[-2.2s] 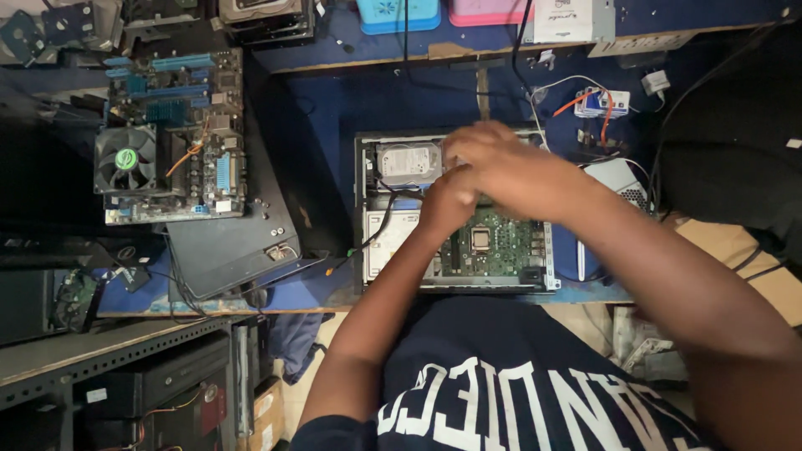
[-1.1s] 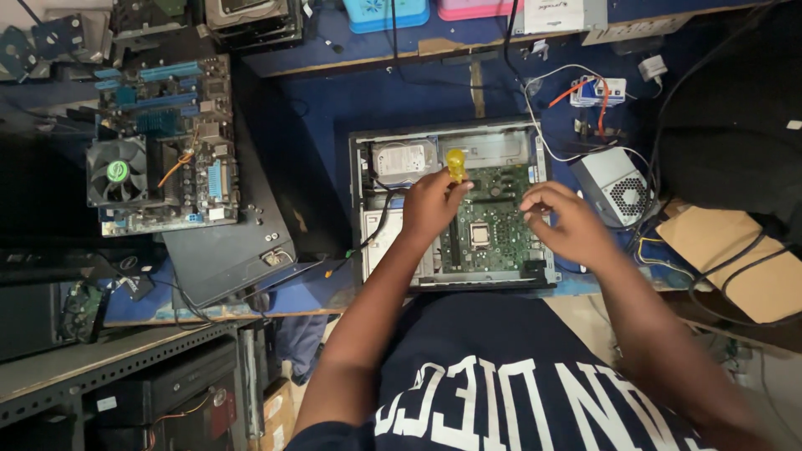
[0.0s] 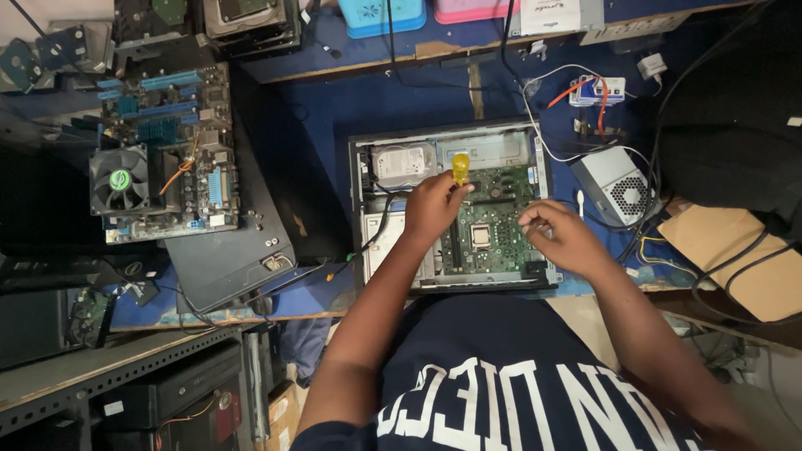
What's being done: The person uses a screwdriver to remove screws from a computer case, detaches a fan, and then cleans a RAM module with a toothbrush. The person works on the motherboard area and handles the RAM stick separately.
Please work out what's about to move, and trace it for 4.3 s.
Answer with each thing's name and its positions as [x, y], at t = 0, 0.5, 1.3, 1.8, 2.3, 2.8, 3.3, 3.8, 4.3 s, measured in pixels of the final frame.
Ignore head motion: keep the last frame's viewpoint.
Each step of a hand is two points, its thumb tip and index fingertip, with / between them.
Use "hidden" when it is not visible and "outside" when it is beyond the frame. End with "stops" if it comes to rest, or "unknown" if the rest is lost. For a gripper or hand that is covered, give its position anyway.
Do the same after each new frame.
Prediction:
yellow-handled screwdriver: [460, 174] [456, 174] [449, 185] [468, 171] [451, 175] [425, 202] [391, 265] [400, 269] [401, 280]
left hand: [472, 187]/[462, 182] [476, 186]/[467, 182] [483, 183]/[459, 188] [477, 194]/[472, 186] [470, 185]/[452, 187] [447, 204]/[435, 204] [417, 248]/[411, 249] [427, 253]/[420, 251] [430, 264]/[427, 260]
right hand: [526, 233]/[523, 224] [526, 236]/[522, 226] [527, 239]/[523, 230] [526, 241]/[523, 232] [527, 241]/[523, 232] [491, 224]/[488, 207] [456, 206]/[461, 207] [464, 210]/[450, 204] [406, 190]/[403, 183]

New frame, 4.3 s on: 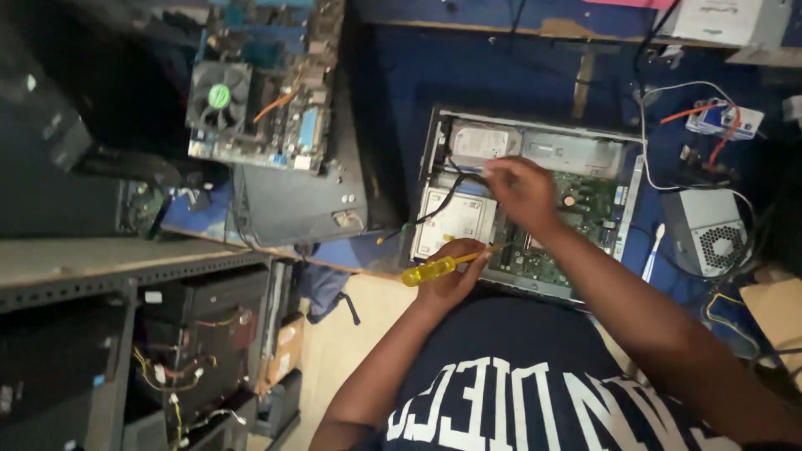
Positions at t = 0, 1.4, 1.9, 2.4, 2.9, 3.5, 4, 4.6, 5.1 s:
yellow-handled screwdriver: [451, 263] [444, 268] [443, 268] [446, 265] [541, 164] [580, 142] [576, 144] [571, 153] hidden
left hand: [486, 255]/[483, 251] [477, 254]/[473, 249] [476, 253]/[472, 246] [477, 250]/[472, 245] [530, 191]/[527, 161] [563, 168]/[561, 153] [560, 164]/[561, 151] [546, 168]/[549, 157] [557, 164]/[557, 158]
right hand: [484, 174]/[483, 165] [374, 166]/[373, 152] [361, 179]/[367, 171] [388, 183]/[381, 170] [532, 194]/[534, 157] [573, 159]/[589, 131] [568, 157]/[582, 133] [566, 126]/[565, 140] [553, 133]/[567, 145]

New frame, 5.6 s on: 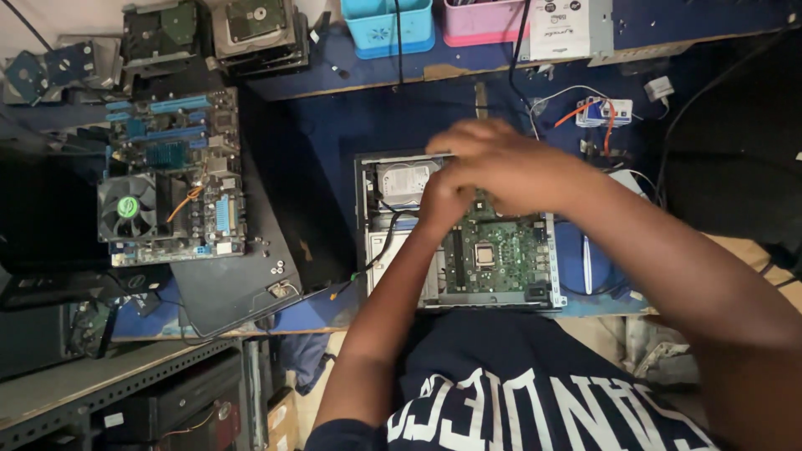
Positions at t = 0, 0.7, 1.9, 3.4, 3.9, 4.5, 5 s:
yellow-handled screwdriver: hidden hidden [437, 221] [380, 376] [429, 279] [420, 237] [398, 223]
left hand: [477, 178]/[475, 168] [478, 180]/[479, 165] [466, 228]/[453, 217] [410, 351]/[392, 354] [434, 303]/[432, 294] [421, 268]/[425, 247] [400, 242]/[401, 224]
right hand: [479, 192]/[461, 179] [498, 174]/[471, 177] [497, 214]/[480, 221] [367, 211]/[363, 195] [523, 259]/[522, 250] [523, 275]/[516, 271] [510, 275]/[508, 267]

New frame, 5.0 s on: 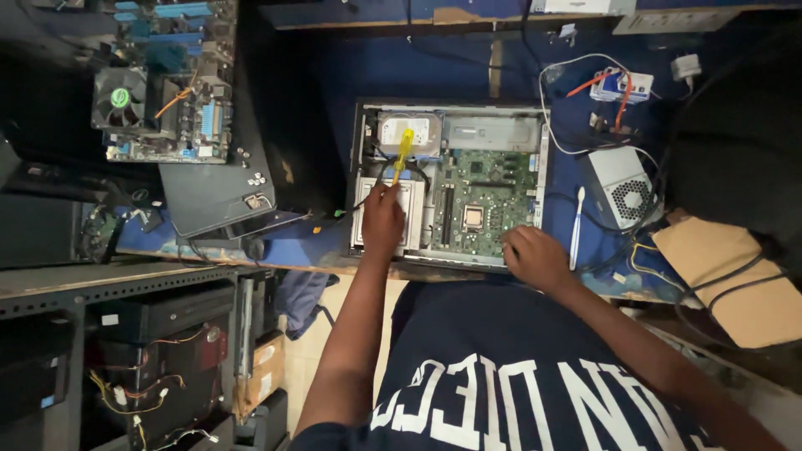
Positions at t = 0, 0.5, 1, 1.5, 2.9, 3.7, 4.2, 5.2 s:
yellow-handled screwdriver: [397, 175] [394, 197] stops
green RAM stick: [447, 215] [447, 215] [447, 215] [447, 215] [447, 215] [447, 215] [448, 213] [481, 225]
left hand: [397, 195]/[400, 177] [448, 259]/[450, 245] [461, 269]/[451, 254] [460, 266]/[449, 261] [458, 264]/[442, 261] [455, 263]/[442, 259] [444, 230]/[443, 214] [472, 241]/[473, 231]
right hand: [501, 242]/[500, 234] [445, 186]/[457, 186] [442, 191]/[460, 189] [442, 184]/[458, 184] [436, 230]/[446, 239] [467, 223]/[478, 231] [488, 228]/[493, 223] [561, 227]/[573, 232]

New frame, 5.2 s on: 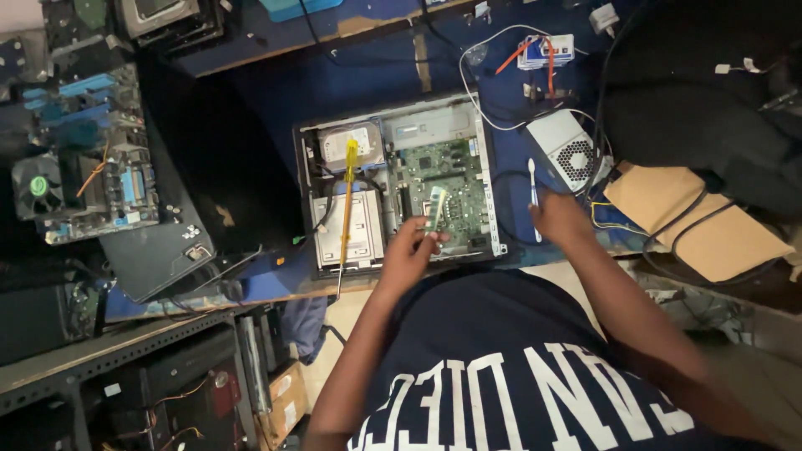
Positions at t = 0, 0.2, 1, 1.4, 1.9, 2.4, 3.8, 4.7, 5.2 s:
green RAM stick: [435, 218] [421, 235] [415, 216] [421, 224] [418, 221] [418, 219] [414, 209] [422, 220] [422, 226]
white and blue toothbrush: [534, 198] [529, 198] [485, 228] [477, 230] [479, 214] [464, 236] [501, 207] [480, 209] [474, 231]
left hand: [435, 234]/[435, 224] [426, 241]/[424, 235] [414, 216]/[421, 216] [420, 221]/[429, 224] [417, 215]/[427, 215] [416, 216]/[427, 221] [412, 203]/[416, 226] [421, 212]/[425, 231] [422, 221]/[427, 236]
right hand: [522, 200]/[536, 201] [517, 205]/[537, 204] [490, 237]/[484, 224] [480, 240]/[476, 226] [476, 230]/[473, 219] [476, 230]/[472, 221] [496, 220]/[489, 206] [476, 226]/[467, 217] [486, 228]/[478, 212]

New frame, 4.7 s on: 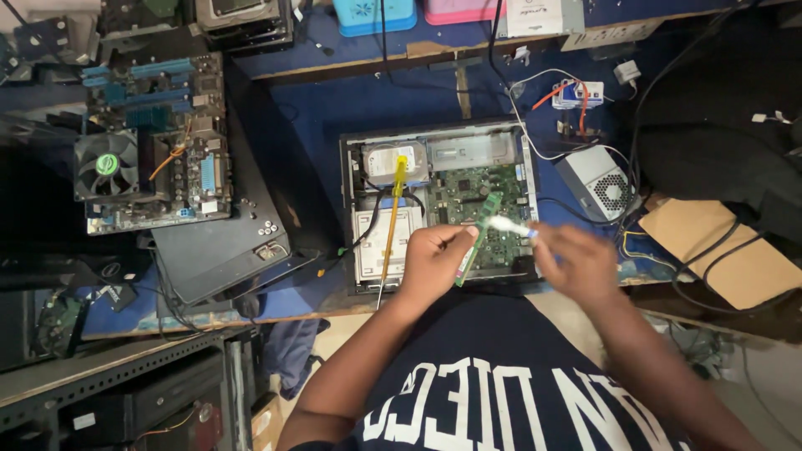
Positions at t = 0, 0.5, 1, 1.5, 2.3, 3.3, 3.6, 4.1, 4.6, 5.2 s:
green RAM stick: [477, 238] [477, 244] [475, 242] [473, 244] [464, 261] [473, 223] [461, 219] [475, 235] [486, 249] [482, 254]
white and blue toothbrush: [529, 232] [521, 253] [512, 263] [521, 237] [558, 216] [541, 230] [521, 263] [510, 274] [517, 261] [515, 263]
left hand: [473, 231]/[473, 251] [474, 240]/[475, 256] [473, 236]/[470, 257] [470, 234]/[468, 255] [479, 263]/[481, 252] [469, 235]/[471, 230] [459, 227]/[461, 226] [472, 241]/[476, 240] [476, 252]/[483, 249] [476, 255]/[484, 254]
right hand: [525, 248]/[519, 238] [535, 250]/[529, 234] [523, 260]/[517, 245] [517, 259]/[511, 244] [549, 229]/[539, 224] [521, 244]/[504, 243] [526, 264]/[523, 264] [515, 277]/[525, 272] [515, 270]/[532, 265] [523, 262]/[538, 256]

